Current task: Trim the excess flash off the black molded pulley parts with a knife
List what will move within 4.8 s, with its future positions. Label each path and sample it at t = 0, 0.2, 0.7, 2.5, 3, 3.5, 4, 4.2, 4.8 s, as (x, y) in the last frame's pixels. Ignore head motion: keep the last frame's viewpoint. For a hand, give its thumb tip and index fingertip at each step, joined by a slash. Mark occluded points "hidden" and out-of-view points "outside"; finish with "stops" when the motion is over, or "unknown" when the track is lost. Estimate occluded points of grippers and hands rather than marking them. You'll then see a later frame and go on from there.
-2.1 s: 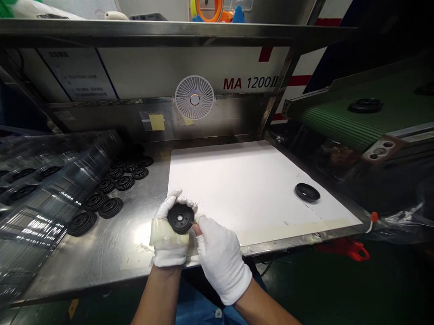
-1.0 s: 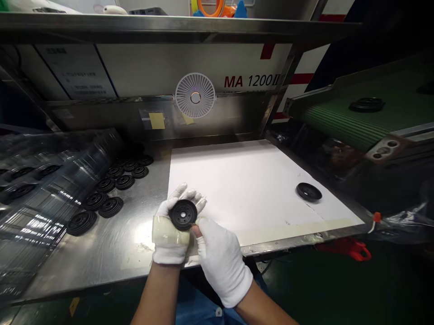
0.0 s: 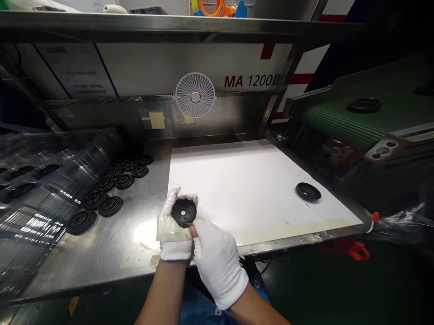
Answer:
black molded pulley: (184, 212) (183, 215) (182, 215) (181, 216) (189, 214) (221, 218) (225, 225) (217, 223) (206, 219)
small metal trimming blade: (192, 224) (196, 221) (193, 224) (200, 224) (255, 203) (272, 217) (300, 240) (231, 229) (215, 224)
left hand: (178, 194)/(178, 190) (179, 200)/(183, 188) (179, 199)/(182, 188) (175, 197)/(178, 191) (181, 194)/(185, 188) (207, 189)/(221, 186) (211, 201)/(222, 194) (204, 202)/(218, 195) (190, 200)/(208, 193)
right hand: (197, 229)/(196, 238) (201, 225)/(199, 232) (198, 227)/(197, 236) (205, 225)/(202, 237) (245, 206)/(247, 195) unknown

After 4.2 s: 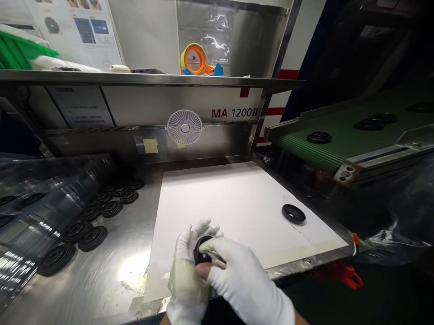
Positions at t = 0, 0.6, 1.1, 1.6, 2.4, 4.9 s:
black molded pulley: (203, 252) (192, 247) (184, 250) (182, 248) (172, 237) (162, 245)
small metal trimming blade: (215, 258) (199, 253) (251, 199) (237, 209) (207, 232) (198, 227)
left hand: (190, 229)/(204, 220) (175, 227)/(195, 219) (170, 221)/(190, 217) (170, 218)/(188, 213) (159, 215)/(172, 206) (161, 230)/(162, 218)
right hand: (202, 265)/(205, 267) (191, 256)/(197, 267) (251, 208)/(245, 187) unknown

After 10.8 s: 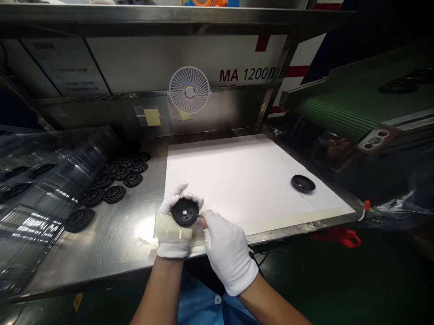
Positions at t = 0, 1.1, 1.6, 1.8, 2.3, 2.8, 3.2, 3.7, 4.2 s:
black molded pulley: (185, 212) (185, 212) (202, 218) (202, 216) (182, 217) (174, 219) (179, 224) stops
small metal trimming blade: (201, 216) (228, 212) hidden hidden hidden hidden hidden hidden hidden
white and black utility knife: hidden hidden hidden hidden (213, 228) (235, 227) (227, 227) (232, 231) (232, 228)
left hand: (180, 195)/(183, 185) (182, 197)/(182, 186) (193, 196)/(198, 188) (192, 194)/(198, 188) (175, 200)/(175, 192) (165, 201)/(169, 196) (171, 208)/(178, 196) (172, 206)/(171, 200) (172, 207)/(173, 200)
right hand: (203, 222)/(203, 227) (225, 223)/(225, 203) unknown

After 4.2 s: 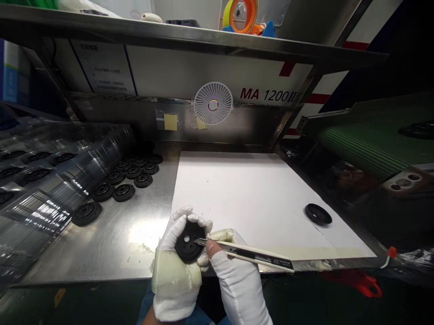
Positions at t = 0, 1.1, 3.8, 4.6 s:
black molded pulley: (318, 215) (318, 215) (260, 215) (196, 223)
small metal trimming blade: hidden hidden (263, 195) (210, 222)
left hand: (186, 220)/(186, 211) (185, 217)/(189, 207) (198, 202)/(199, 187) (195, 203)/(195, 194)
right hand: (208, 237)/(209, 237) (216, 235)/(213, 245) (260, 207)/(255, 206) (213, 225)/(214, 231)

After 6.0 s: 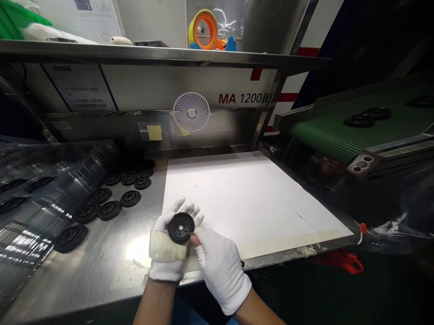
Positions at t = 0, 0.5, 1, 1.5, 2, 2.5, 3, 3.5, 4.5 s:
black molded pulley: (181, 227) (181, 226) (181, 227) (182, 229) (185, 229) (183, 233) (182, 249) (183, 299) (161, 243)
small metal trimming blade: (193, 234) (189, 237) (192, 236) (196, 234) (200, 231) (194, 240) (195, 259) (197, 320) (190, 264)
left hand: (178, 212)/(181, 200) (175, 208)/(171, 202) (176, 209)/(176, 203) (177, 211)/(177, 203) (179, 211)/(182, 200) (179, 217)/(183, 201) (176, 229)/(182, 209) (173, 268)/(175, 232) (156, 217)/(157, 210)
right hand: (195, 237)/(198, 245) (193, 243)/(195, 251) (197, 240)/(197, 248) (202, 238)/(202, 245) (204, 237)/(204, 242) (201, 244)/(201, 251) (202, 265)/(202, 272) outside (191, 274)/(194, 280)

